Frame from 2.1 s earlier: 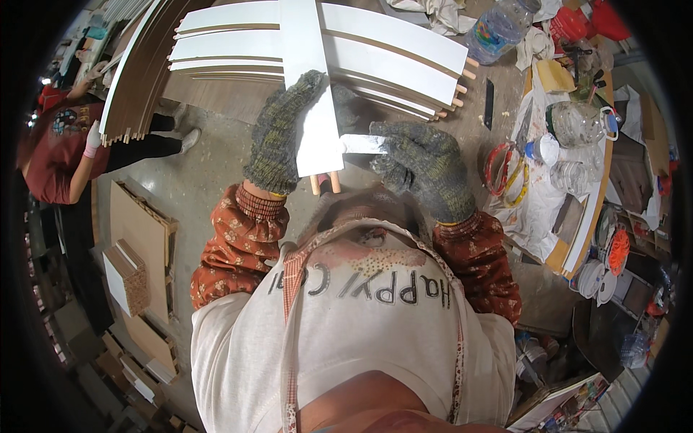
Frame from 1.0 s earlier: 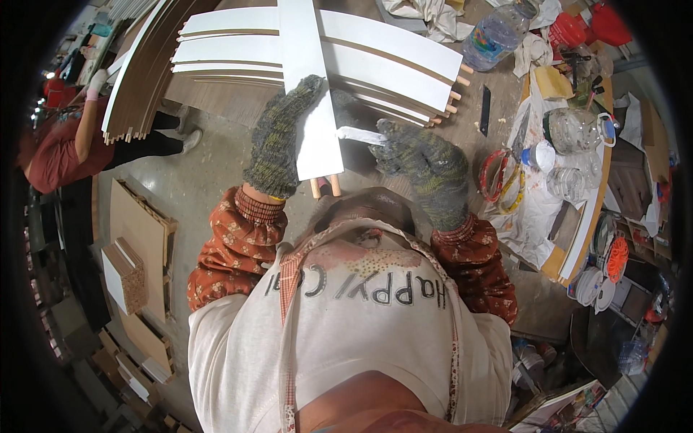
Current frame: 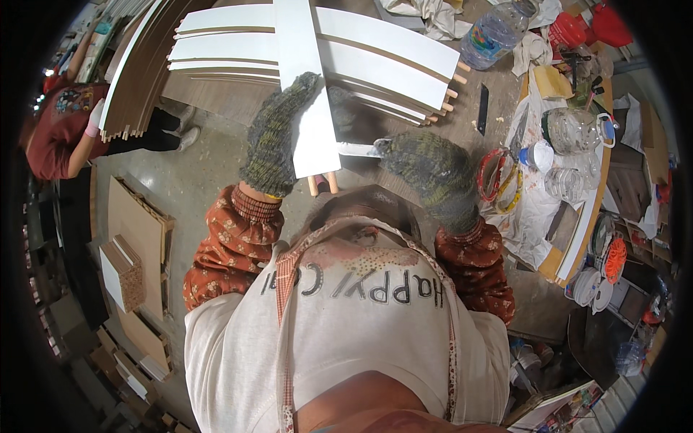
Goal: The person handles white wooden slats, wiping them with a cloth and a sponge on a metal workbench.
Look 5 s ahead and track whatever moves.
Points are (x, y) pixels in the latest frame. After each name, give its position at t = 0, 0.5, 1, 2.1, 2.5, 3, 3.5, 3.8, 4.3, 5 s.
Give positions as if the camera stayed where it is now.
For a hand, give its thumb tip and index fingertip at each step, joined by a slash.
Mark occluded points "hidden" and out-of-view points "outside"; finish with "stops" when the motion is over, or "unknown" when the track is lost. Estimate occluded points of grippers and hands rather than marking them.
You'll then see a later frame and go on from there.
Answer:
white wooden slat with dowels: (303, 78) (301, 68) (276, 52) (297, 33) (307, 27) (326, 31) (331, 28) (329, 29) (324, 29) (324, 33)
silver scraper knife: (361, 149) (392, 167) hidden hidden hidden hidden hidden hidden hidden hidden
flat black blade: (482, 109) (482, 109) (482, 109) (493, 104) (465, 149) (432, 196) (469, 79) (464, 80) (465, 105) (464, 143)
left hand: (309, 114)/(310, 86) (311, 97)/(318, 76) (303, 80)/(305, 59) (297, 58)/(305, 7) (325, 54)/(323, 3) (337, 59)/(351, 10) (344, 59)/(363, 14) (346, 61)/(363, 14) (347, 59)/(364, 13) (309, 63)/(313, 9)
right hand: (402, 168)/(391, 144) (435, 184)/(427, 163) (586, 217)/(598, 211) (477, 113)/(508, 86) (446, 148)/(457, 139) (431, 213)/(441, 190) (465, 114)/(479, 96) (456, 109)/(470, 99) (457, 83)/(477, 57) (538, 173)/(559, 173)

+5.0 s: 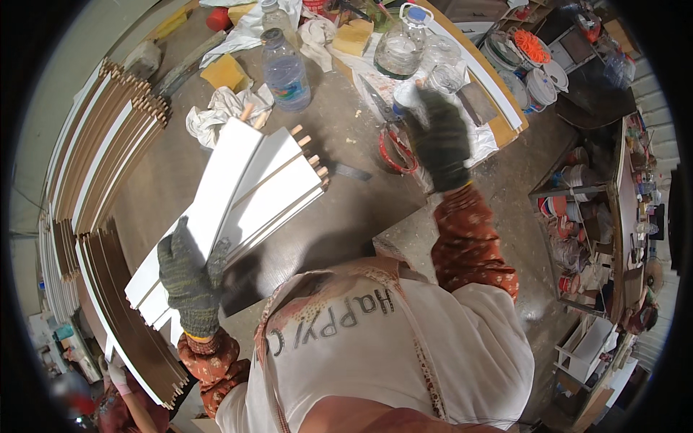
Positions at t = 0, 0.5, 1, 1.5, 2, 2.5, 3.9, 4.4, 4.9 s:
white wooden slat with dowels: (204, 222) (221, 246) (236, 303) (239, 286) (239, 281) (217, 320) (227, 216) (218, 231) (210, 230)
yellow sponge: (224, 74) (224, 74) (224, 74) (224, 74) (224, 74) hidden (349, 122) (286, 168) (339, 126)
left hand: (220, 246)/(181, 218) (235, 266)/(193, 242) (260, 313)/(223, 309) (262, 294)/(222, 288) (261, 293)/(216, 291) (245, 328)/(203, 337) (263, 227)/(240, 176) (234, 243)/(213, 195) (194, 220)/(192, 198)
right hand: (407, 113)/(417, 92) (463, 69)/(465, 58) (439, 24)/(439, 10) (449, 75)/(449, 60) (380, 89)/(370, 68) (219, 77)/(229, 47) (355, 131)/(329, 68) (308, 169)/(270, 123) (344, 137)/(335, 88)

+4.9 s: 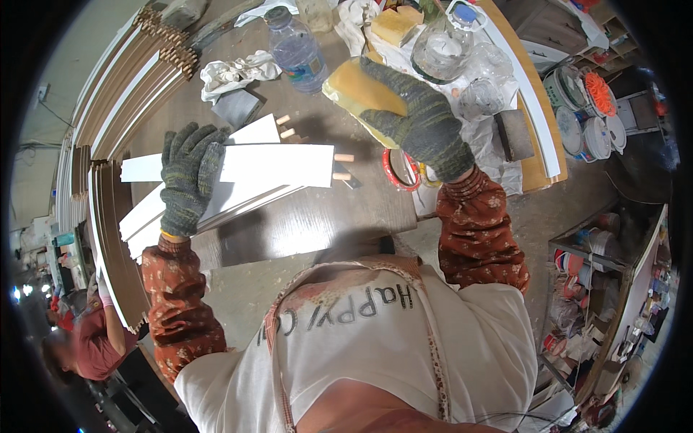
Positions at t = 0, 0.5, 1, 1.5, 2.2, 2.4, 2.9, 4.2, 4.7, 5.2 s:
white wooden slat with dowels: (225, 163) (216, 173) (214, 176) (215, 176) (235, 157) (226, 155) (150, 194) (178, 224) (188, 224) (122, 312)
yellow sponge: (365, 100) (269, 140) (251, 137) (238, 141) (371, 70) (384, 75) hidden hidden hidden hidden
crumpled white cloth: (238, 74) (238, 74) (238, 74) (238, 74) (238, 74) (238, 74) (238, 74) (152, 107) (171, 66) (153, 112)
left hand: (214, 151)/(218, 132) (212, 153)/(207, 139) (208, 160)/(201, 139) (209, 162)/(201, 142) (227, 163)/(214, 123) (240, 170)/(219, 128) (167, 194)/(146, 199) (197, 292)/(197, 280) (216, 313)/(228, 291) (118, 360)/(115, 317)
right hand: (368, 112)/(371, 64) (281, 160)/(249, 100) (261, 148)/(230, 104) (262, 155)/(232, 115) (369, 99)/(362, 59) (377, 107)/(364, 60) (233, 93)/(202, 63) (193, 104)/(175, 97) (175, 67)/(172, 61) (107, 239)/(91, 242)

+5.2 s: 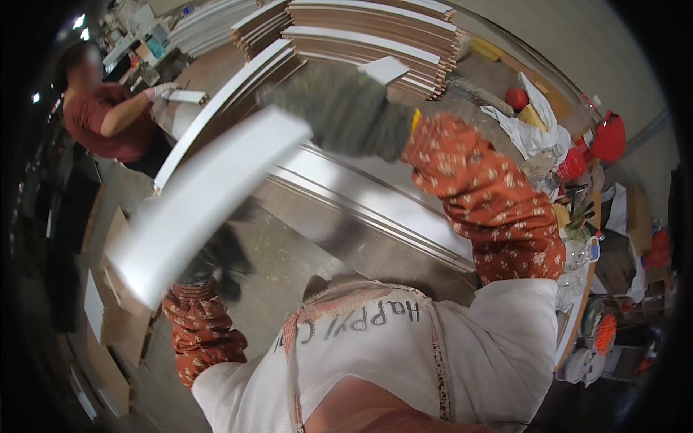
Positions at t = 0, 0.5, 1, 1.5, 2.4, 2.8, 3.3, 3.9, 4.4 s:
white wooden slat with dowels: (227, 179) (366, 56) (331, 145) (334, 140) (320, 151) (309, 165) (307, 169) (333, 160) (356, 160)
crumpled white cloth: (431, 98) (401, 136) (406, 133) (367, 141) (398, 87) (366, 104) (354, 104) (427, 93) (462, 123)
left hand: (162, 210)/(220, 176) (307, 150)/(271, 94) (283, 220)/(274, 180) (286, 228)/(272, 189) (270, 241)/(257, 201) (261, 245)/(250, 203) (260, 241)/(249, 200) (271, 241)/(263, 196) (295, 232)/(289, 188)
right hand: (295, 110)/(273, 86) (359, 50)/(354, 17) (404, 147)/(404, 135) (345, 140)/(320, 136) (389, 79)/(386, 60) (353, 101)/(358, 73) (335, 107)/(343, 86) (430, 61)/(427, 40) (471, 138)/(471, 105)

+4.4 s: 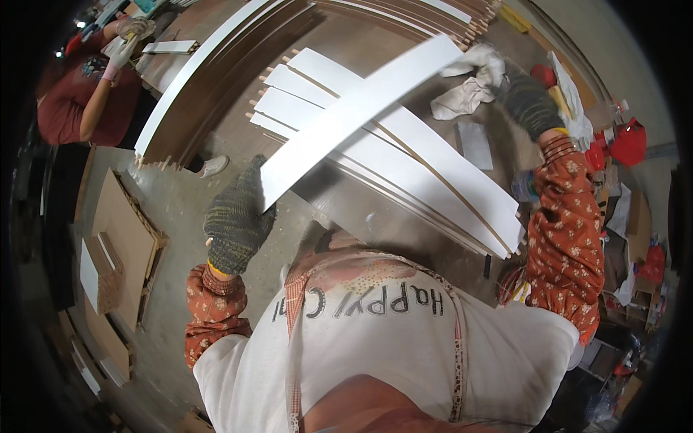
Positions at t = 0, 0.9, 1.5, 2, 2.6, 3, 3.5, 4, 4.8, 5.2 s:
white wooden slat with dowels: (341, 119) (345, 123) (329, 139) (321, 143) (313, 167) (318, 160) (331, 144) (327, 146) (324, 148) (299, 152)
crumpled white cloth: (472, 81) (456, 76) stops
gray sanding pad: (474, 145) (387, 69) (334, 107) (348, 82) (356, 73) (350, 60) (418, 26) (409, 44) (417, 39) (402, 28)
left hand: (272, 207)/(260, 157) (302, 215)/(287, 146) (301, 220)/(283, 157) (285, 230)/(259, 178) (284, 255)/(257, 214) (278, 263)/(246, 221) (270, 271)/(242, 231) (277, 274)/(246, 222) (276, 273)/(247, 232) (241, 278)/(256, 268)
right hand: (478, 98)/(481, 61) (387, 89)/(381, 52) (343, 138)/(318, 117) (353, 102)/(342, 68) (352, 102)/(329, 78) (358, 87)/(325, 67) (405, 21)/(422, 12) (408, 90)/(391, 50) (422, 69)/(401, 36) (408, 47)/(394, 17)

